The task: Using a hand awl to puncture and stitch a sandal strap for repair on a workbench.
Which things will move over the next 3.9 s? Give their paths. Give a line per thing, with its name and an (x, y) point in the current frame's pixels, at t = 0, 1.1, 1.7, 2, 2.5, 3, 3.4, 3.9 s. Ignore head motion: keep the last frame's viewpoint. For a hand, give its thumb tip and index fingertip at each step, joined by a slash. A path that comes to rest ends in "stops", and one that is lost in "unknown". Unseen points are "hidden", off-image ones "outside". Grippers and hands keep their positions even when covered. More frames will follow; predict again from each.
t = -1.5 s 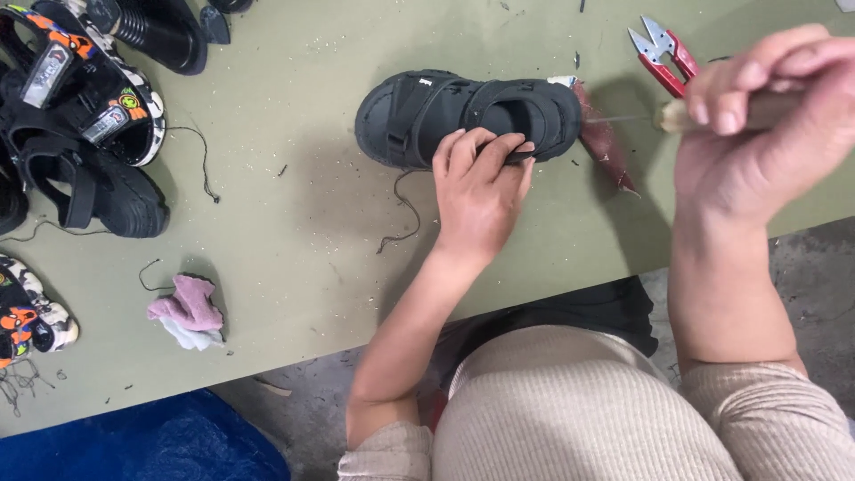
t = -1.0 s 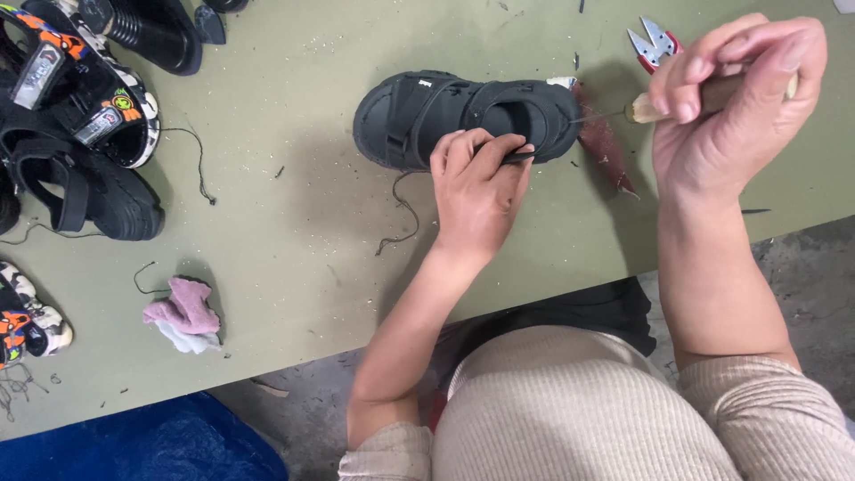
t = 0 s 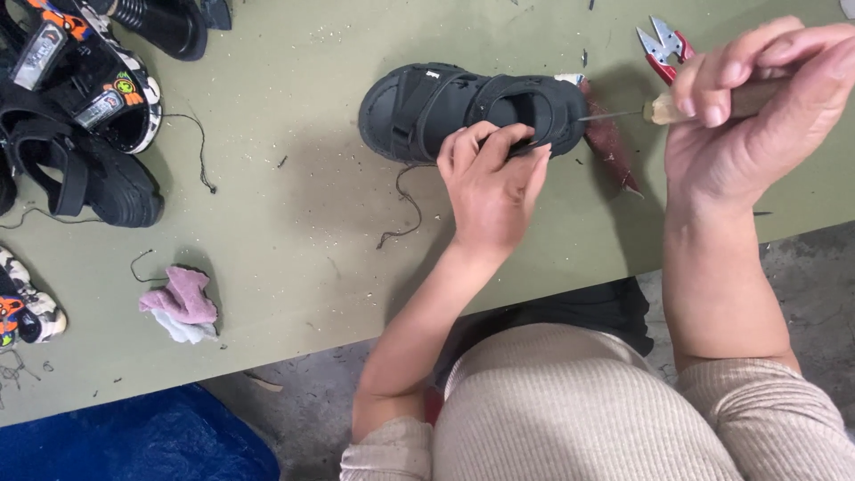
wooden-handled awl: (692, 104) (674, 73) (647, 130) (625, 154) (668, 102) (721, 113) (690, 99) (687, 84)
right hand: (851, 49)/(777, 62) outside/(739, 16) (611, 100)/(612, 137) (607, 104)/(616, 132) (791, 54)/(724, 71) outside/(794, 120) (853, 42)/(739, 86) (837, 23)/(753, 67)

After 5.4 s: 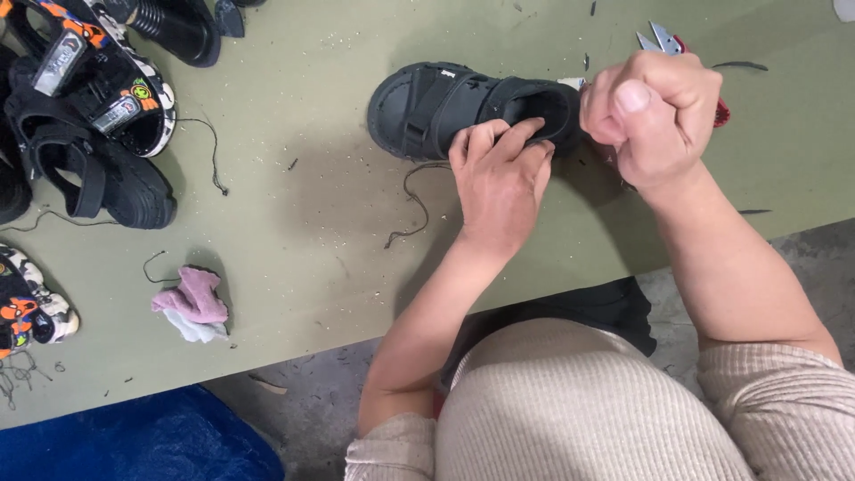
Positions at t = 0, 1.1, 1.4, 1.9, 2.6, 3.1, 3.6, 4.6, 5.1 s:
wooden-handled awl: (631, 112) (649, 115) (641, 116) (644, 107) (683, 95) (641, 141) (656, 124) (680, 109) (709, 128)
right hand: (620, 80)/(632, 126) (693, 107)/(666, 70) (624, 123)/(641, 78) (613, 104)/(640, 84) (648, 69)/(708, 96) (608, 145)/(631, 125) (625, 133)/(660, 111) (681, 105)/(710, 100) (710, 131)/(761, 101)

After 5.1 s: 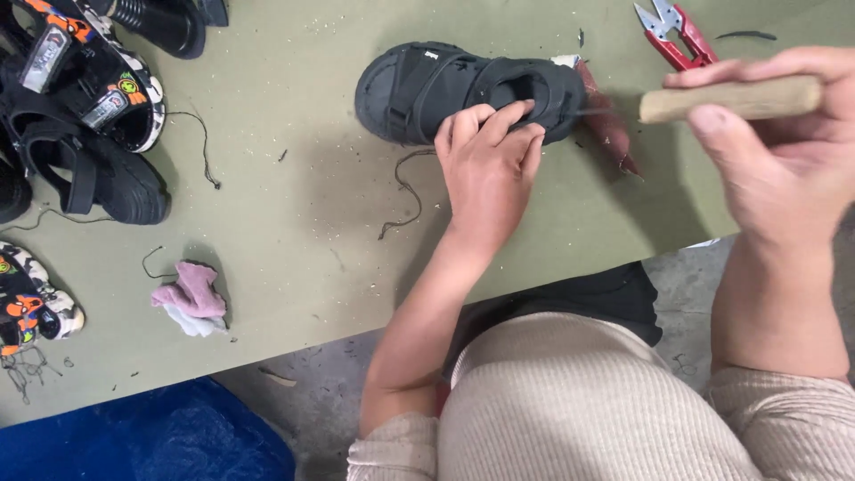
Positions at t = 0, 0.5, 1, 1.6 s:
wooden-handled awl: (701, 103) (671, 93) (682, 92) (685, 91)
right hand: (703, 106)/(757, 71) (666, 95)/(718, 70) (685, 93)/(733, 70) (688, 89)/(736, 67)

